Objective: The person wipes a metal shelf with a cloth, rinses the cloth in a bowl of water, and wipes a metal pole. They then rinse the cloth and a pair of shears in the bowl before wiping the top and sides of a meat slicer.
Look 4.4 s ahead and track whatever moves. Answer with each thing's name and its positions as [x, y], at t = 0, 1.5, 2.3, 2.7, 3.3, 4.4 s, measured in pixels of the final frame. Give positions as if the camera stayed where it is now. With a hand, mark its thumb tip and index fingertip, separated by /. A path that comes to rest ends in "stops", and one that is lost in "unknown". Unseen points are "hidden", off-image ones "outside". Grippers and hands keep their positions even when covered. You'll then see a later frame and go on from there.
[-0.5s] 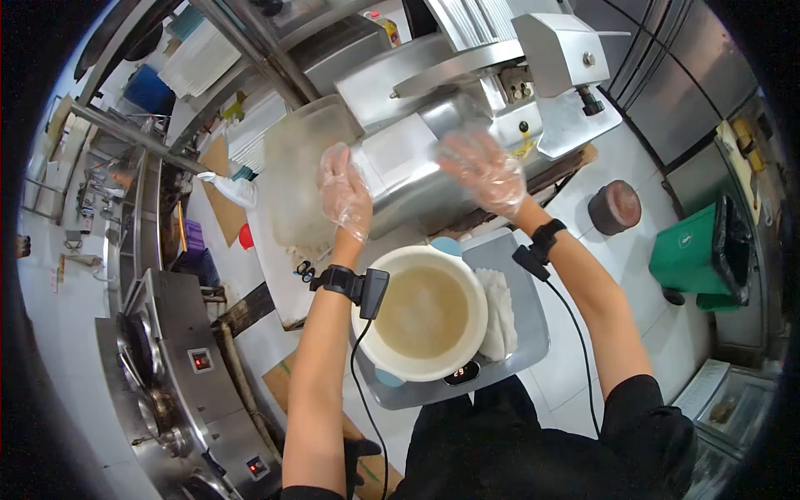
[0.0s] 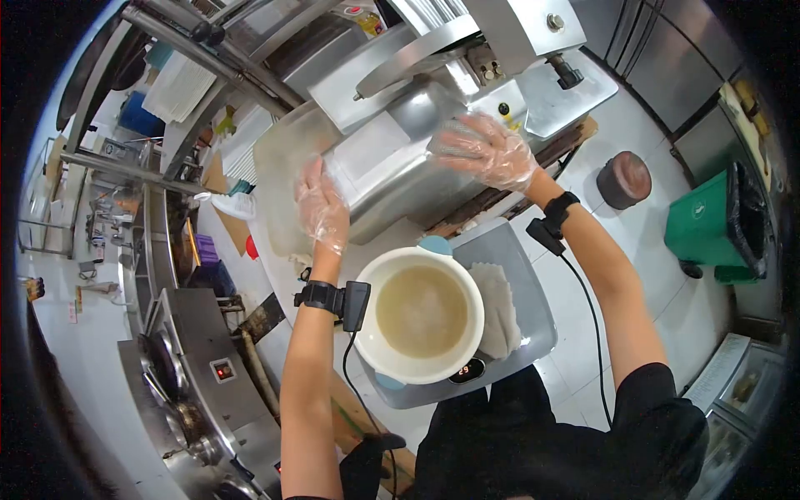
gray wiping cloth: [455, 142] [461, 186] [480, 174] [442, 194] [328, 204] [420, 163]
left hand: [327, 179]/[320, 159] [323, 179]/[318, 161] [326, 178]/[320, 159] [330, 183]/[317, 168] [334, 221]/[314, 191] [408, 214]/[429, 193]
right hand: [470, 159]/[435, 158] [455, 198]/[453, 179] [480, 165]/[491, 155] [445, 187]/[455, 169] [391, 177]/[396, 153] [435, 171]/[401, 123]

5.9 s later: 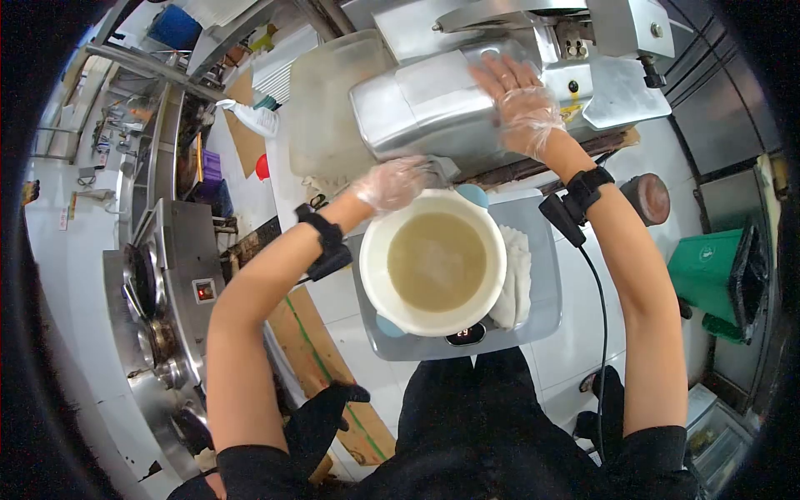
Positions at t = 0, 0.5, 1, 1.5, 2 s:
gray wiping cloth: [436, 171] [441, 134] [422, 51] [372, 93] [360, 111]
left hand: [409, 189]/[422, 179] [414, 173]/[442, 150] [418, 58]/[415, 58] [391, 122]/[386, 86] [386, 137]/[381, 104]

